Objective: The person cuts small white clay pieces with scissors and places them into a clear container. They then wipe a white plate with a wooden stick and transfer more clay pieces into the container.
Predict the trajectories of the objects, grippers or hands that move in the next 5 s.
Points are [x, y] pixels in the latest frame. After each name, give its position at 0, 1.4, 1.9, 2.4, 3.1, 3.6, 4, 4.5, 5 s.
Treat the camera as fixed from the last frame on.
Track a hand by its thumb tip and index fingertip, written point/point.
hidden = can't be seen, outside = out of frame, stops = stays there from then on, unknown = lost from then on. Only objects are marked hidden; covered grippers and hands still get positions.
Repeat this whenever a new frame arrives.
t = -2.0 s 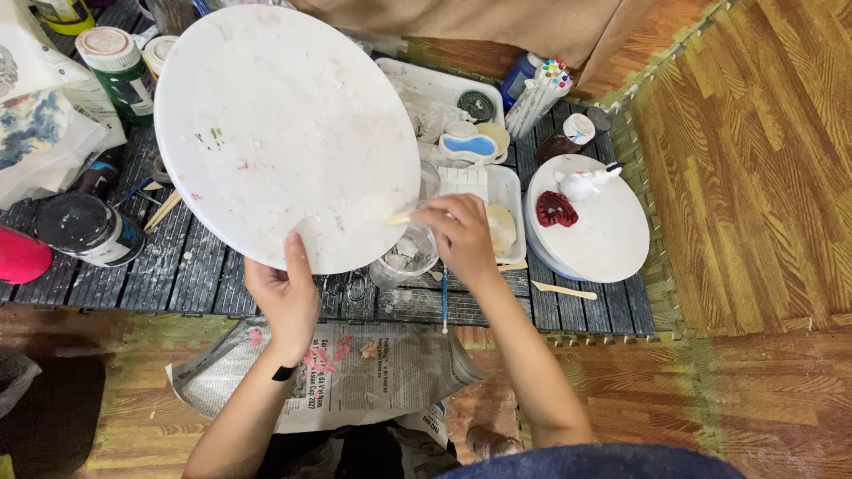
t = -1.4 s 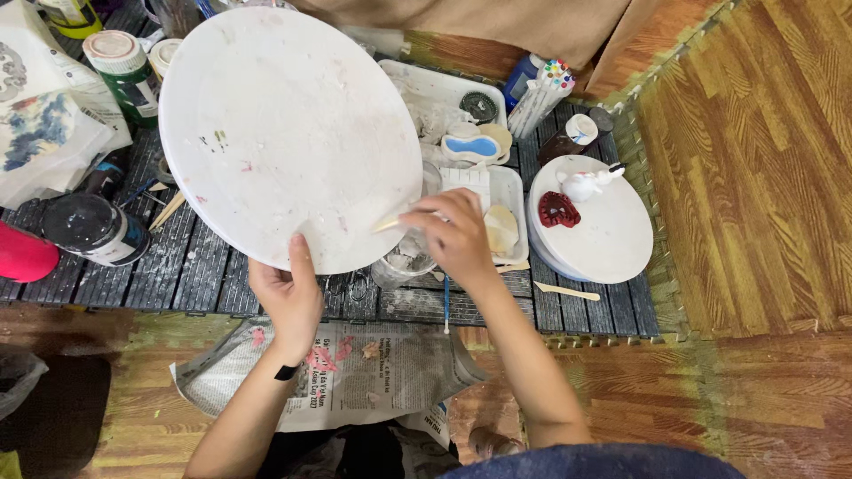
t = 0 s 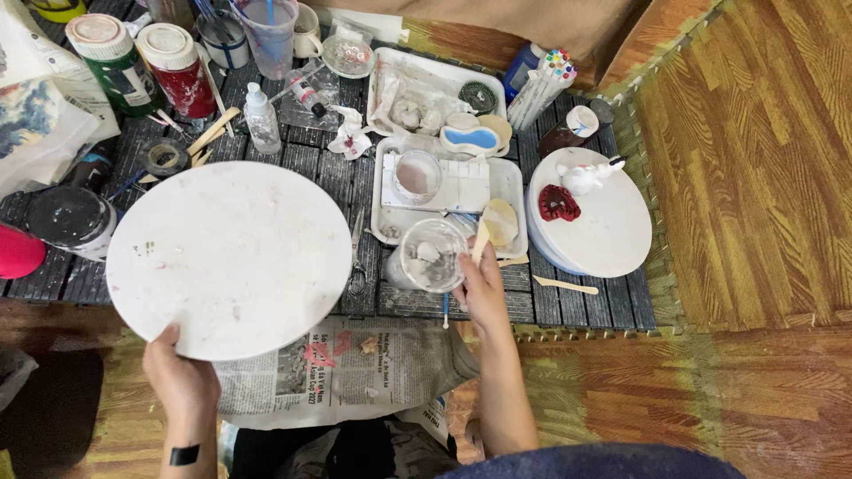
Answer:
large white round plate: [229, 259] [265, 215] stops
wooden sculpting stick: [479, 245] [569, 284] [567, 284] [539, 258] [431, 226] stops
clear container of clay pieces: [431, 257] [519, 281] [518, 278] [479, 264] [283, 225] [290, 225] [298, 229] [296, 225] [289, 242]
left hand: [174, 329]/[171, 309] [354, 298]/[353, 291] [397, 301]/[377, 278] [421, 320]/[408, 249] [315, 261]/[269, 214] [320, 261]/[274, 211] [309, 252]/[278, 218] [328, 246]/[268, 207] [303, 275]/[263, 230]
right hand: [463, 256]/[464, 238] [552, 285]/[553, 279] [551, 282]/[551, 278] [519, 257]/[516, 245] [439, 234]/[440, 219] [344, 257]/[353, 207] [296, 260]/[302, 218] [309, 300]/[284, 228] [405, 169]/[401, 158]

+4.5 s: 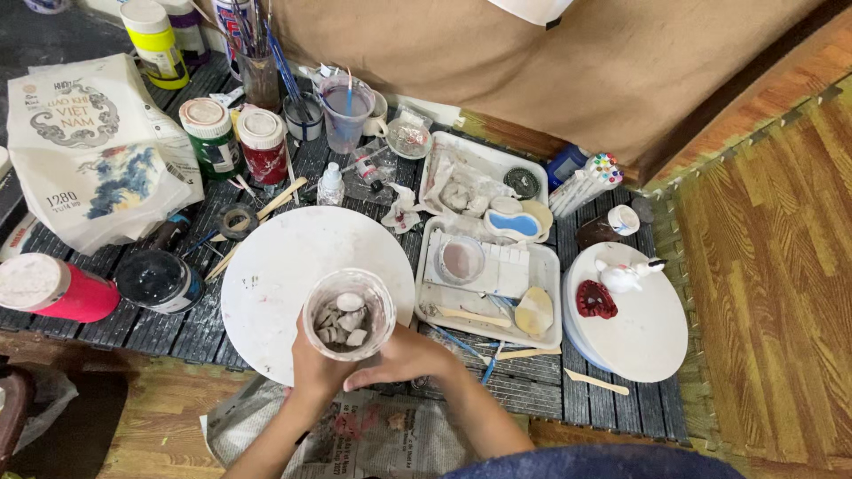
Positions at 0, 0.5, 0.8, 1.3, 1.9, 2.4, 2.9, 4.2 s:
clear container of clay pieces: [349, 315] [337, 328] [336, 324] [327, 318] [346, 297] stops
round yellow sponge: [534, 311] [534, 311] [534, 313] [545, 300] [420, 105] [353, 76] [342, 87] [340, 98]
left hand: [375, 337]/[324, 293] [346, 361]/[315, 313] [346, 357]/[316, 310] [343, 353]/[323, 310] [350, 331]/[321, 278] [346, 321]/[324, 270] stops
right hand: [353, 397]/[336, 316] [455, 263]/[451, 252] [544, 287]/[559, 269] [551, 300]/[559, 291] [425, 120]/[433, 94] [359, 78]/[371, 71] [351, 102]/[360, 84] [350, 118]/[354, 109]

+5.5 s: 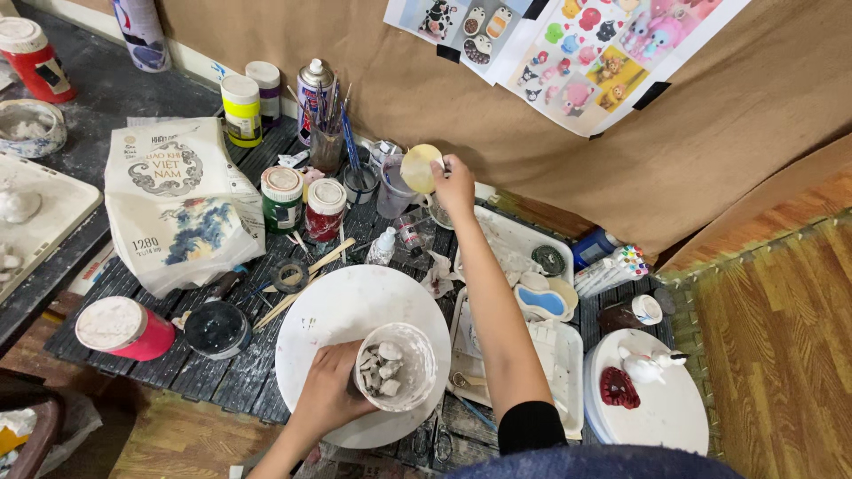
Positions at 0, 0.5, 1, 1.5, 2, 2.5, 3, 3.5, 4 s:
round yellow sponge: [422, 168] [431, 152] [418, 314] [406, 317] [400, 340] [392, 350] [393, 354] [405, 357] [421, 373]
right hand: [433, 162]/[439, 164] [446, 148]/[447, 152] [435, 280]/[429, 282] [375, 333]/[409, 308] [366, 357]/[400, 331] [364, 352]/[377, 342] [359, 356]/[376, 343] [403, 357]/[417, 340] [438, 363]/[422, 346]

